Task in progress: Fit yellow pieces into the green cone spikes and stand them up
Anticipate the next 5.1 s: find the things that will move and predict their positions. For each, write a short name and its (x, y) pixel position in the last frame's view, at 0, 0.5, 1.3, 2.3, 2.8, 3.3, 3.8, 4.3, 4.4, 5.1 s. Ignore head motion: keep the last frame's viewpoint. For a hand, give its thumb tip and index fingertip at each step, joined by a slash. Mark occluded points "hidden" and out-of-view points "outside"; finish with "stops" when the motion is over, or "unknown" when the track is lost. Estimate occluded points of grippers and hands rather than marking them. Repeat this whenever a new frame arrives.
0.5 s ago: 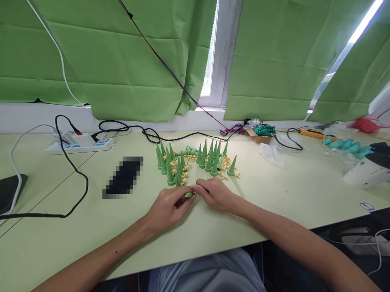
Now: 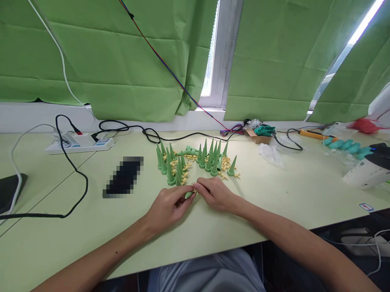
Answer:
green cone spike: (188, 195) (190, 197) (193, 185) (194, 193) (193, 187) (196, 184) (194, 189) (193, 191) (194, 192) (195, 187)
small yellow valve piece: (194, 191) (196, 192) (199, 180) (197, 185) (199, 185) (202, 182) (200, 188) (199, 185) stops
left hand: (192, 195)/(195, 191) (191, 197)/(197, 194) (189, 186)/(192, 178) (194, 192)/(191, 185) (192, 195)/(193, 185) (188, 183)/(190, 199) (193, 182)/(197, 207) (192, 182)/(194, 203) (193, 183)/(194, 203) (194, 184)/(194, 190)
right hand: (195, 185)/(203, 194) (196, 185)/(206, 193) (201, 176)/(208, 186) (198, 180)/(206, 190) (198, 179)/(207, 190) (204, 175)/(208, 188) (201, 182)/(206, 192) stops

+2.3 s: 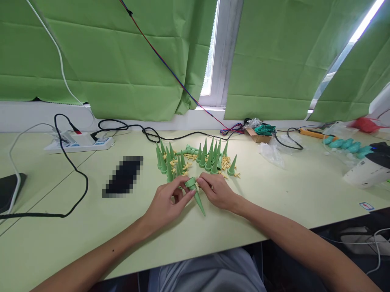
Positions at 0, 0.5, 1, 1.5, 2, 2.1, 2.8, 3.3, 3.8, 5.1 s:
green cone spike: (194, 192) (193, 187) (196, 183) (193, 189) (193, 191) (194, 191) (195, 187) (193, 184) (193, 184) (191, 188)
left hand: (194, 191)/(191, 184) (192, 194)/(193, 184) (188, 183)/(190, 199) (193, 182)/(197, 207) (192, 181)/(194, 203) (193, 183)/(193, 202) (194, 183)/(194, 190) (196, 186)/(191, 186) (195, 189)/(190, 187) (193, 194)/(192, 186)

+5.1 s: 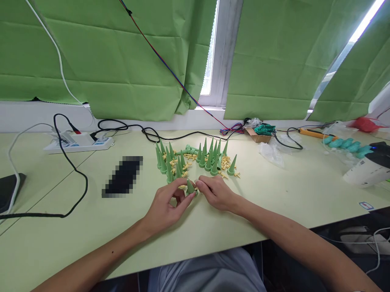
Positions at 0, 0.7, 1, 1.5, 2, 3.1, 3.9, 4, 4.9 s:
left hand: (193, 194)/(192, 186) (190, 195)/(197, 188) (189, 192)/(191, 185) (192, 187)/(193, 205) (199, 194)/(198, 191) (194, 194)/(194, 194) (192, 182)/(189, 195) (192, 180)/(188, 199) (193, 187)/(192, 182)
right hand: (197, 183)/(206, 192) (198, 182)/(208, 191) (202, 176)/(207, 188) (204, 179)/(206, 190) (199, 183)/(203, 191) (197, 184)/(205, 194) (203, 178)/(206, 189) (202, 181)/(204, 191) (197, 183)/(201, 191)

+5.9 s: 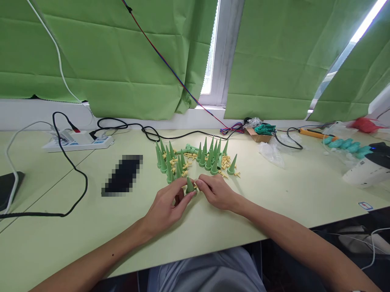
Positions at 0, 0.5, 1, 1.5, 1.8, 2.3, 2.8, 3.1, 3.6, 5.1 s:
green cone spike: (190, 187) (191, 189) (191, 189) (194, 183) (196, 182) (196, 189) (195, 190) (192, 186) (193, 193) (191, 188)
small yellow valve piece: (195, 185) (196, 187) (197, 187) (199, 181) (202, 180) (200, 183) (198, 185) stops
left hand: (192, 193)/(193, 186) (192, 194)/(195, 186) (191, 193)/(197, 188) (190, 193)/(192, 182) (191, 187)/(188, 196) (197, 185)/(193, 197) (198, 191)/(193, 189) (195, 193)/(192, 185) (187, 192)/(196, 188) (196, 189)/(190, 197)
right hand: (197, 182)/(205, 192) (198, 182)/(207, 192) (197, 180)/(208, 192) (200, 176)/(205, 188) (204, 173)/(208, 186) (202, 178)/(206, 190) (199, 181)/(205, 189) (199, 181)/(204, 190) stops

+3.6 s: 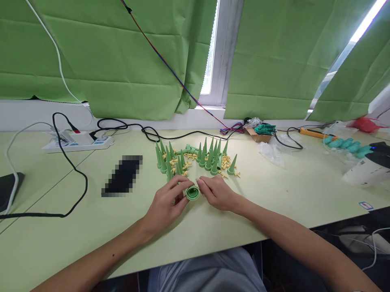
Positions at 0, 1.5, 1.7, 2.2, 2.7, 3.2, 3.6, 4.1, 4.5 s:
green cone spike: (193, 193) (191, 188) (191, 188) (194, 193) (197, 184) (195, 193) (193, 190) (195, 194) (195, 196)
left hand: (187, 193)/(196, 189) (196, 190)/(190, 197) (195, 192)/(192, 198) (192, 197)/(200, 192) (190, 185)/(187, 197) (196, 190)/(188, 201) (196, 193)/(187, 199) (190, 196)/(194, 198) (185, 194)/(196, 191)
right hand: (198, 183)/(206, 192) (196, 184)/(205, 192) (197, 184)/(205, 193) (197, 184)/(207, 195) (203, 174)/(208, 187) (199, 183)/(203, 192) (197, 182)/(203, 191) (196, 181)/(208, 199) (194, 180)/(208, 199)

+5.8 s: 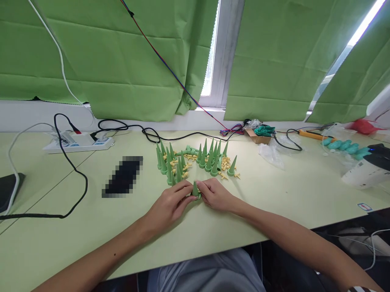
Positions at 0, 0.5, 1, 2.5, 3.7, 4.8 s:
green cone spike: (196, 191) (194, 187) (192, 183) stops
small yellow valve piece: (199, 191) (198, 187) (198, 190) (195, 197) stops
left hand: (194, 196)/(193, 203) (197, 191)/(186, 204) (196, 186)/(191, 198) stops
right hand: (194, 181)/(208, 198) (196, 182)/(209, 195) (192, 192)/(207, 197) (192, 200)/(202, 205) (191, 202)/(201, 206) (189, 201)/(201, 205)

